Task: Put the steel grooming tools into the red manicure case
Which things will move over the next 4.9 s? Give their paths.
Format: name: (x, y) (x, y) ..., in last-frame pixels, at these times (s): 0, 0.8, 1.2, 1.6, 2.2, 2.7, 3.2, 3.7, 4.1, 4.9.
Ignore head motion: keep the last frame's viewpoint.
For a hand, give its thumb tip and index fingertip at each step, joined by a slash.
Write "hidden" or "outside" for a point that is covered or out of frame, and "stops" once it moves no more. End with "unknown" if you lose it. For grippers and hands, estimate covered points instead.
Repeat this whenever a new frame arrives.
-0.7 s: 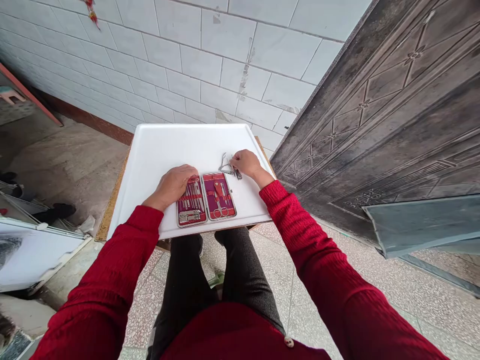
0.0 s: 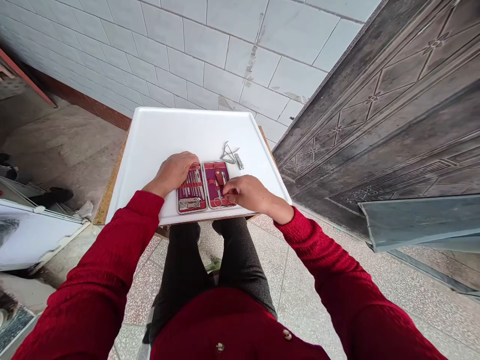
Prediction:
small steel scissors: (220, 197) (220, 206) (238, 176) stops
slim steel grooming tool: (223, 178) (223, 178) (223, 178) (223, 178) (224, 177) (220, 176) (221, 177) (221, 177) (221, 174) (227, 149)
right hand: (227, 196)/(225, 198) (230, 209)/(230, 213) (247, 180)/(247, 182) (243, 170)/(241, 173) (226, 175)/(228, 174) (220, 176)/(220, 176) (221, 176)/(220, 174) (215, 176)/(213, 173) (217, 171)/(220, 174) (227, 147)/(229, 150)

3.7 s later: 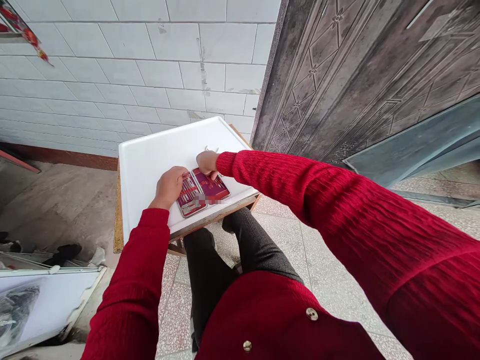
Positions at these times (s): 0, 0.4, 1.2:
slim steel grooming tool: (211, 179) (210, 176) (208, 153)
right hand: (206, 180)/(203, 177) (205, 175)/(208, 176) (208, 153)/(211, 155)

